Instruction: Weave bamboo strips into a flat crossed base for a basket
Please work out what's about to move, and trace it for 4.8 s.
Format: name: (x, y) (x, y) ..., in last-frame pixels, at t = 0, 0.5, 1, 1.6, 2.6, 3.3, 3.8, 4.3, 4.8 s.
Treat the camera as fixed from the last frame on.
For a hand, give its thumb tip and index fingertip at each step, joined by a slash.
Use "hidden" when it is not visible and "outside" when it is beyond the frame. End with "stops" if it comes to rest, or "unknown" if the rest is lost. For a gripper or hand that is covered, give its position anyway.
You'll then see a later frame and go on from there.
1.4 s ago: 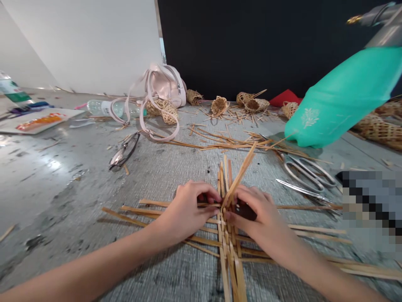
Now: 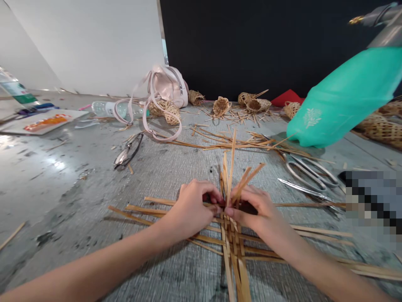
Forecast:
right hand: (223, 207)/(226, 213) (226, 208)/(228, 216) (224, 208)/(227, 213) (233, 204)/(231, 206) (237, 206)/(234, 215) (242, 209)/(235, 211) (242, 208)/(235, 199) (251, 217)/(246, 225) (249, 219)/(251, 231)

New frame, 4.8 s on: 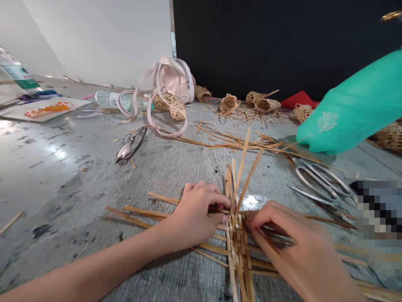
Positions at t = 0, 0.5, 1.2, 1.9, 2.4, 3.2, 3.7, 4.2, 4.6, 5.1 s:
woven bamboo strip base: (236, 236) (236, 236) (236, 238) (236, 240) (236, 242) (236, 246) (235, 251) (233, 243) stops
left hand: (223, 217)/(231, 219) (224, 217)/(233, 219) (226, 220)/(231, 217) (224, 219)/(230, 223) (224, 220)/(231, 225) (224, 227)/(233, 241) (220, 258)/(226, 248) (221, 249)/(227, 244) (219, 238)/(224, 241) (223, 239)/(231, 242)
right hand: (256, 225)/(259, 238) (250, 219)/(254, 225) (246, 213)/(243, 208) (247, 216)/(240, 203) (245, 218)/(241, 206) (250, 252)/(241, 250) (246, 248)/(242, 250) (250, 246)/(243, 250) (243, 244)/(243, 246) (243, 244)/(237, 240)

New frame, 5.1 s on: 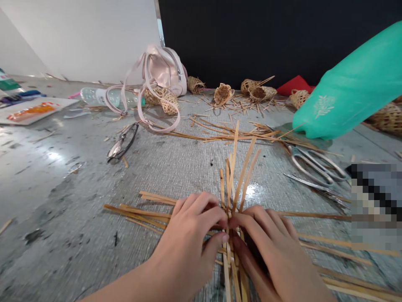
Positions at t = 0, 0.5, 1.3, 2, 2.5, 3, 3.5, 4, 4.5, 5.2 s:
left hand: (218, 231)/(226, 235) (218, 231)/(225, 235) (215, 233)/(226, 240) (217, 232)/(226, 237) (215, 232)/(225, 244) (219, 233)/(229, 244) (221, 236)/(225, 252) (221, 227)/(220, 245) (219, 228)/(217, 247) (228, 243)/(238, 237)
right hand: (238, 235)/(232, 232) (236, 231)/(233, 235) (245, 239)/(251, 242) (251, 240)/(242, 239) (252, 242)/(242, 241) (251, 242)/(245, 247) (245, 236)/(247, 232) (241, 227)/(243, 230) (241, 226)/(244, 233) (246, 217)/(243, 216)

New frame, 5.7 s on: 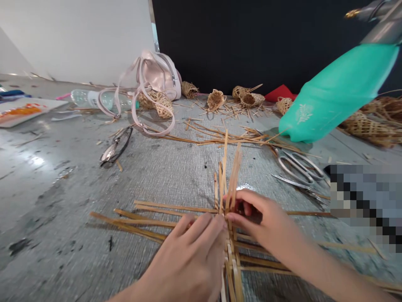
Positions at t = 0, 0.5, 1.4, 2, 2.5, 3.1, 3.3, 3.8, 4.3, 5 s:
woven bamboo strip base: (229, 238) (229, 238) (228, 242) (229, 241) (229, 240) (229, 239) (229, 239) (229, 238) (242, 229) (254, 210)
left hand: (218, 249)/(229, 233) (214, 254)/(229, 232) (214, 263)/(229, 238) (220, 266)/(229, 237) (224, 264)/(221, 252) (222, 253)/(233, 229) (225, 253)/(234, 225) (230, 253)/(238, 224) (221, 262)/(222, 265) (227, 240)/(221, 242)
right hand: (229, 213)/(229, 215) (224, 211)/(226, 216) (229, 211)/(224, 220) (222, 205)/(234, 209) (235, 212)/(243, 212) (243, 222)/(232, 222) (247, 225)/(235, 228) (249, 230)/(249, 219) (263, 220)/(265, 210) (292, 226)/(281, 223)

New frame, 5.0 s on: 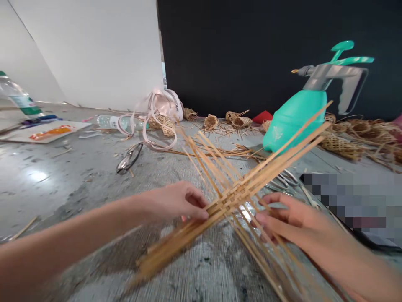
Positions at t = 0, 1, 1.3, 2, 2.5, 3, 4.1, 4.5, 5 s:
woven bamboo strip base: (231, 200) (221, 199) (222, 199) (221, 198) stops
left hand: (210, 219)/(207, 224) (216, 205)/(217, 210) (214, 205)/(217, 210) (213, 199)/(218, 204) (206, 196)/(216, 204) (203, 196)/(209, 199) (208, 197)/(208, 194) (208, 197)/(208, 196) (211, 192)/(212, 196)
right hand: (255, 209)/(253, 211) (235, 206)/(225, 205) (235, 206)/(228, 210) (236, 204)/(228, 205) (232, 199)/(224, 193) (233, 198)/(234, 195) (229, 194)/(229, 198) (230, 195)/(228, 198) (227, 195)/(226, 197)

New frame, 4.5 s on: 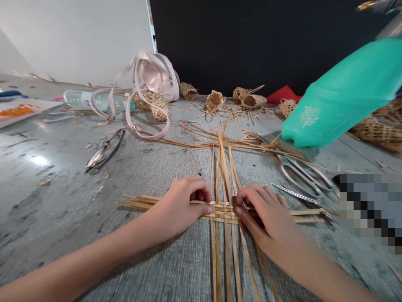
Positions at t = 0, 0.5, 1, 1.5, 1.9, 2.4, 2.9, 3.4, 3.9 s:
left hand: (209, 209)/(209, 209) (214, 203)/(216, 210) (214, 207)/(214, 211) (199, 207)/(198, 215) (194, 206)/(192, 215) (194, 208)/(191, 218) (199, 214)/(196, 209) (200, 209)/(195, 211) (199, 209)/(195, 213)
right hand: (240, 206)/(237, 210) (236, 208)/(234, 209) (234, 202)/(229, 208) (227, 202)/(210, 203) (216, 194)/(206, 203) (221, 197)/(211, 206) (217, 207)/(209, 213) (218, 206)/(210, 212) (243, 203)/(242, 198)

